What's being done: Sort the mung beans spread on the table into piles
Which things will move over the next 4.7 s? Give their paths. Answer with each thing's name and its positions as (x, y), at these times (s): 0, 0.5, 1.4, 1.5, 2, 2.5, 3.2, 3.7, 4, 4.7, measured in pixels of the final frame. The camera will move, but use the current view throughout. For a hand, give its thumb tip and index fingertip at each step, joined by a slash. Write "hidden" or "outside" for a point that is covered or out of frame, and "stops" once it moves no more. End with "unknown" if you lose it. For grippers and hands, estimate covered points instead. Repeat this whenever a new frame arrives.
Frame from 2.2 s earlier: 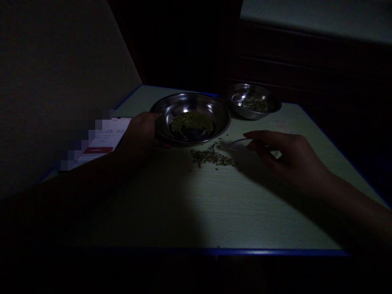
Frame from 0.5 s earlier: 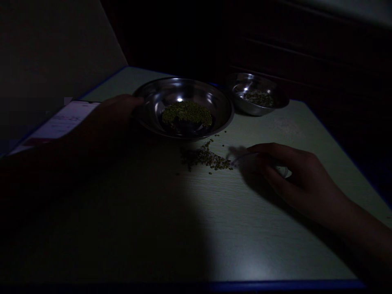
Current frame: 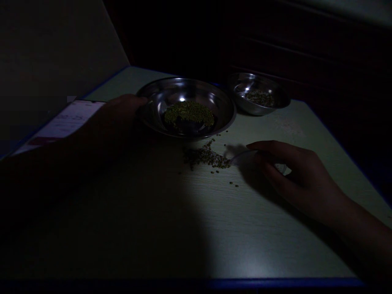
small clear plastic spoon: (241, 156) (240, 162) (238, 164) (237, 164) (236, 163) (239, 158) (238, 157) (237, 156) (237, 157) (235, 154)
left hand: (159, 126)/(155, 121) (160, 123)/(155, 120) (165, 127)/(156, 120) (165, 129)/(155, 118) (163, 128)/(159, 116) (165, 129)/(159, 115) (165, 129)/(157, 118) (164, 129)/(156, 119) (165, 131)/(158, 118) (167, 129)/(157, 120)
right hand: (260, 161)/(242, 152) (260, 164)/(240, 159) (261, 172)/(241, 167) (259, 172)/(240, 166) (260, 176)/(237, 166) (260, 169)/(242, 158) (261, 169)/(241, 157) (259, 165)/(241, 155) (259, 168)/(241, 156) (256, 168)/(236, 155)

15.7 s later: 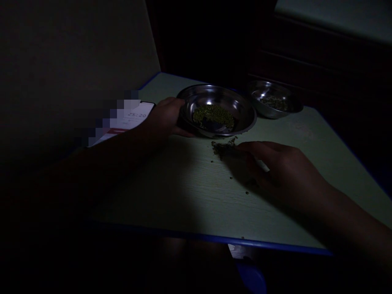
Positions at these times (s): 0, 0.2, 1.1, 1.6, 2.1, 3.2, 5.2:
small clear plastic spoon: (230, 149) (230, 150) hidden hidden hidden hidden (256, 160)
loose mung beans: (224, 149) (224, 149) (223, 149) (223, 148) (222, 149) (222, 149) (231, 157)
right hand: (250, 158)/(234, 153) (249, 158)/(234, 153) (253, 160)/(236, 155) (249, 157)/(230, 155) (248, 159)/(231, 160) (238, 167)/(220, 164) (276, 164)/(259, 160)

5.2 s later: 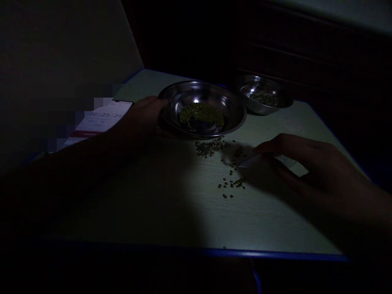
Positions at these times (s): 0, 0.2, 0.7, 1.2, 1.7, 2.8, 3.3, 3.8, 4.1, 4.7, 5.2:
small clear plastic spoon: (247, 159) (248, 160) (243, 166) (242, 178) (240, 174) (236, 181) (235, 171) (240, 169) (241, 166) (244, 157) (243, 156)
right hand: (268, 163)/(250, 160) (268, 166)/(254, 165) (265, 171)/(249, 170) (265, 182)/(249, 182) (259, 181)/(246, 181) (254, 182)/(235, 176) (258, 179)/(239, 173) (258, 178)/(244, 170) (259, 174)/(247, 167) (264, 169)/(250, 162) (260, 164)/(242, 155)

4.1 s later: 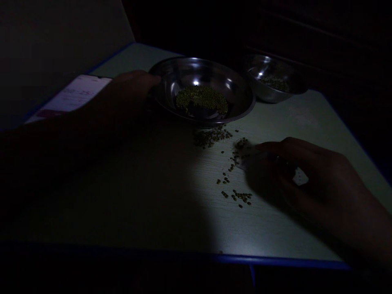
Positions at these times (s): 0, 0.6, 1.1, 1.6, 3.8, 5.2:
small clear plastic spoon: (244, 159) (249, 150) (247, 149) (246, 139) (253, 166) (248, 168)
left hand: (175, 102)/(165, 105) (172, 106)/(164, 104) (171, 111)/(163, 102) (166, 108)/(161, 96) unknown
right hand: (266, 169)/(252, 161) (270, 164)/(255, 156) (266, 158)/(246, 147) (276, 150)/(250, 138) (273, 175)/(257, 173) (271, 177)/(257, 179)

